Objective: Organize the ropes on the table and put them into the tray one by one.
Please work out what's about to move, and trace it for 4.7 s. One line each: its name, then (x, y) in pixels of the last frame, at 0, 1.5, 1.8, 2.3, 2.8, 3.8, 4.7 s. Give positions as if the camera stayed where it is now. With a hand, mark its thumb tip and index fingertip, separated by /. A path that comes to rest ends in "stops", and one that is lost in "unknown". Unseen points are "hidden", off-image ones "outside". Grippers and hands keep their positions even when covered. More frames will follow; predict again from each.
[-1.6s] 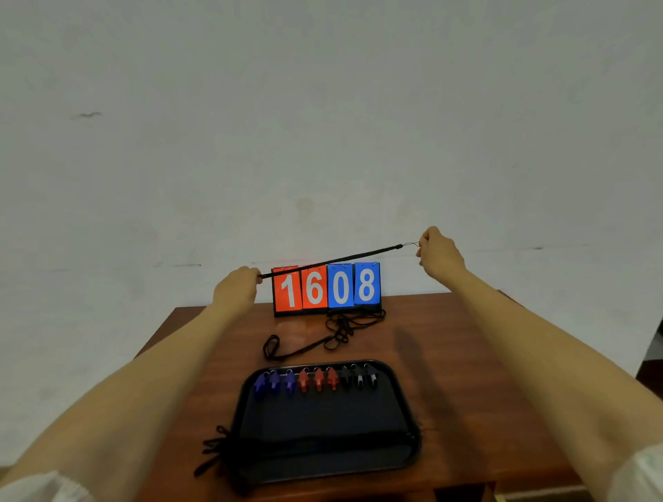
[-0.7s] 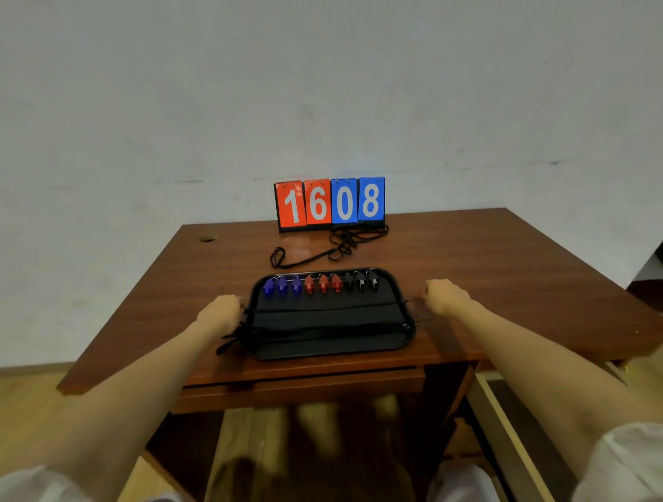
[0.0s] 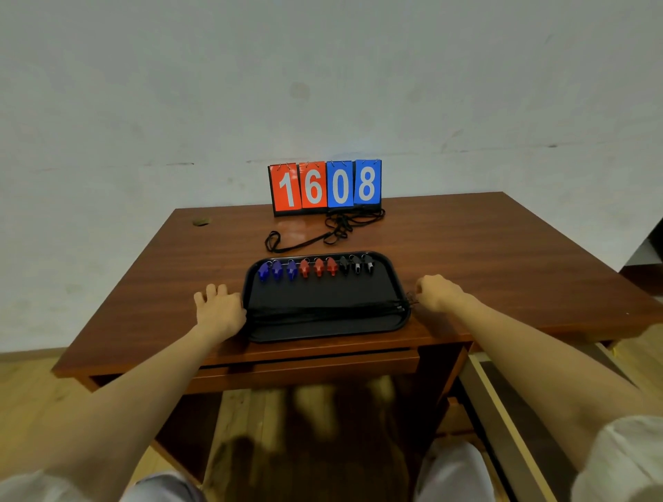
black lanyard rope: (305, 243) (312, 236) (318, 240) (315, 221) (306, 144) (313, 170) (323, 291)
left hand: (243, 306)/(237, 301) (310, 240)/(304, 236) (311, 238)/(309, 236) (309, 215)/(308, 219) (297, 153)/(300, 163) (227, 171)/(237, 173) (236, 287)/(239, 293)
right hand: (423, 292)/(420, 295) (337, 228)/(334, 225) (328, 234)/(324, 230) (326, 212)/(325, 212) (345, 114)/(352, 117) (406, 157)/(410, 165) (418, 284)/(425, 294)

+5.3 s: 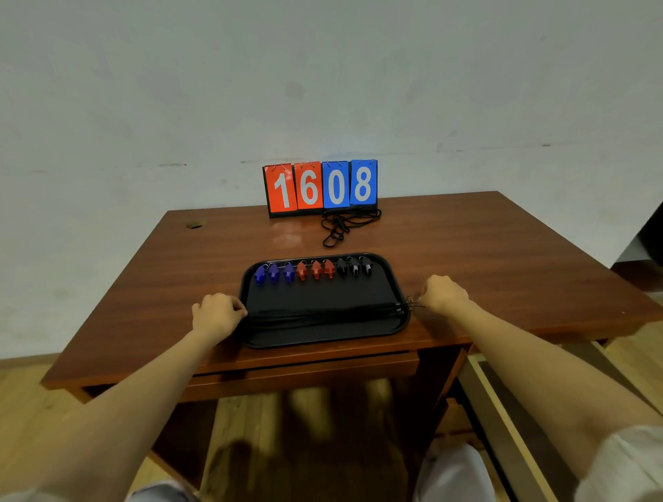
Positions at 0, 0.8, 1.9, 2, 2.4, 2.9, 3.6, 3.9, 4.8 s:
black lanyard rope: (334, 234) (334, 234) (331, 237) (331, 237) (331, 232) (330, 171) (317, 102) (314, 124) (317, 253)
left hand: (242, 306)/(243, 311) (289, 324)/(286, 299) (324, 217)/(318, 217) (327, 220)/(319, 218) (323, 217)/(321, 219) (336, 170)/(328, 156) (307, 103)/(313, 119) (263, 138)/(268, 151) (240, 263)/(240, 269)
right hand: (421, 298)/(431, 308) (388, 317)/(382, 298) (332, 213)/(329, 210) (333, 217)/(332, 213) (330, 216)/(332, 215) (345, 155)/(340, 158) (393, 67)/(387, 72) (407, 87)/(403, 92) (408, 235)/(419, 248)

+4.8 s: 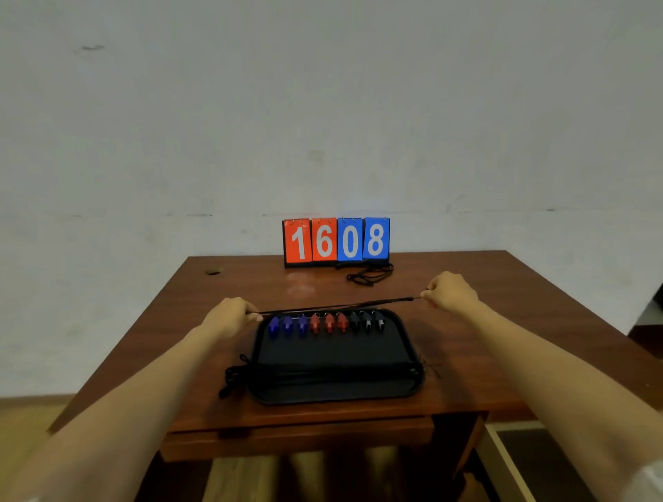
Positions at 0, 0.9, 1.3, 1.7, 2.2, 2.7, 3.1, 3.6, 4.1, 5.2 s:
black lanyard rope: (334, 307) (338, 367) (338, 370) hidden hidden hidden hidden hidden hidden hidden
black lanyard rope: hidden hidden hidden hidden hidden (371, 272) (371, 272) (368, 277) (371, 281) (367, 224)
left hand: (259, 314)/(257, 320) (241, 353)/(245, 351) (243, 361)/(242, 359) (286, 376)/(285, 356) (310, 376)/(309, 350) (345, 300)/(344, 289) (347, 286)/(350, 277) (349, 286)/(349, 280) (320, 294)/(319, 288) (363, 223)/(366, 217)
right hand: (422, 294)/(434, 307) (427, 358)/(435, 365) (430, 359)/(436, 364) (405, 364)/(409, 343) (401, 368)/(395, 350) (385, 295)/(384, 283) (377, 292)/(373, 274) (369, 288)/(371, 281) (395, 277)/(391, 280) (380, 203)/(377, 207)

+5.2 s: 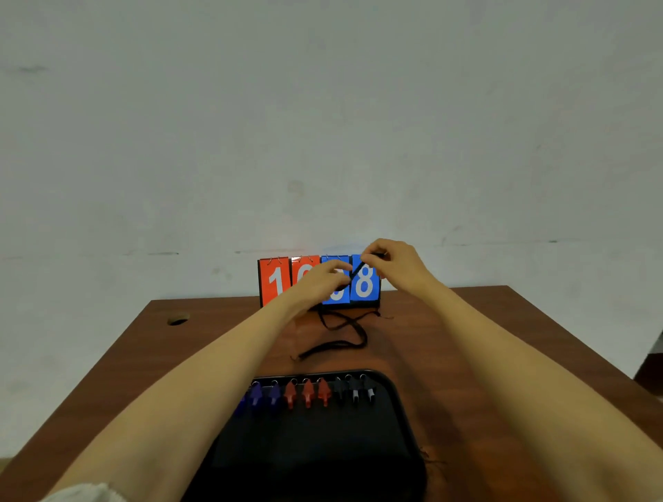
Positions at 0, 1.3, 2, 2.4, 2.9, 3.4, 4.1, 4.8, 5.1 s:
black lanyard rope: (350, 279) (310, 299) (294, 276) (306, 269) (305, 315) (314, 391) (314, 474) (319, 478) hidden
left hand: (345, 277)/(350, 268) (304, 298)/(294, 300) (313, 259)/(312, 278) (275, 275)/(277, 281) (248, 324)/(256, 321) (224, 401)/(235, 401) (208, 465)/(205, 471) (225, 475)/(224, 456) (281, 493)/(278, 449)
right hand: (365, 255)/(362, 259) (371, 272)/(371, 274) (366, 230)/(370, 232) (397, 238)/(402, 246) (426, 288)/(414, 289) (428, 377)/(420, 385) (426, 460)/(437, 459) (434, 464)/(436, 451) (395, 472)/(391, 438)

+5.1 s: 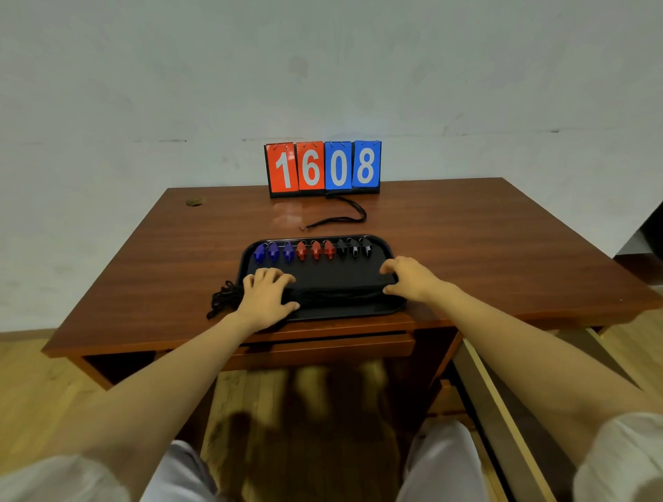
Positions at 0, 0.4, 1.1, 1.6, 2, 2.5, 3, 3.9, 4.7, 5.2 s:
black lanyard rope: (363, 217) (363, 217) (348, 211) (347, 207) (324, 177) (322, 144) (273, 83) (298, 174) (319, 276) (321, 290)
left hand: (298, 300)/(294, 277) (315, 284)/(310, 261) (308, 227)/(303, 221) (309, 208)/(310, 214) (310, 183)/(313, 180) (330, 90)/(335, 101) (290, 57)/(298, 65) (241, 175)/(244, 182) (248, 278)/(245, 284) (249, 290)/(247, 295)
right hand: (384, 289)/(382, 271) (362, 271)/(359, 254) (343, 221)/(337, 211) (328, 213)/(325, 204) (337, 165)/(330, 179) (338, 62)/(340, 69) (373, 35)/(368, 40) (412, 154)/(411, 164) (411, 266)/(414, 275) (410, 279)/(413, 286)

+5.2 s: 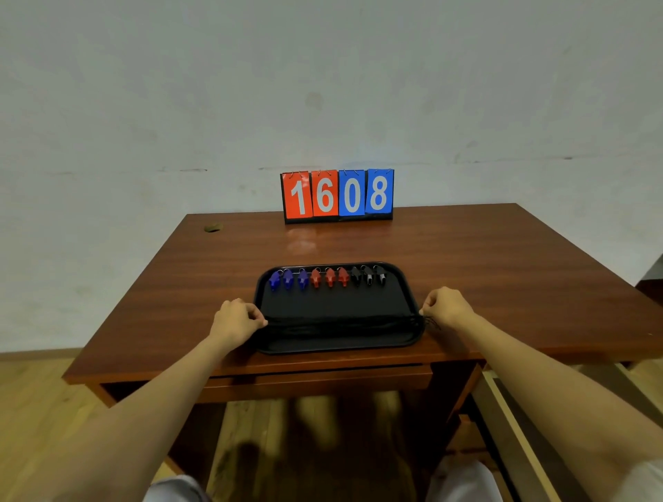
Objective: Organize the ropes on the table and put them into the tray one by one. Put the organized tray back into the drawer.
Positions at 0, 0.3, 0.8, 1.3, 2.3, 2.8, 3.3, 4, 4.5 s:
black plastic tray: (337, 307) (337, 307) (337, 307) (337, 307) (315, 300) (318, 296) (336, 307) (416, 351) (545, 431)
left hand: (265, 319)/(263, 324) (271, 323)/(268, 315) (299, 335)/(300, 313) (306, 334)/(302, 310) (257, 312)/(268, 308) (263, 297)/(268, 280) (281, 291)/(276, 275) (351, 324)/(346, 311) (462, 376)/(455, 358)
right hand: (425, 309)/(429, 317) (427, 308)/(424, 311) (388, 329)/(378, 308) (383, 317)/(381, 297) (385, 280)/(387, 271) (373, 271)/(372, 275) (391, 283)/(387, 290) (487, 332)/(481, 329) (662, 429)/(641, 413)

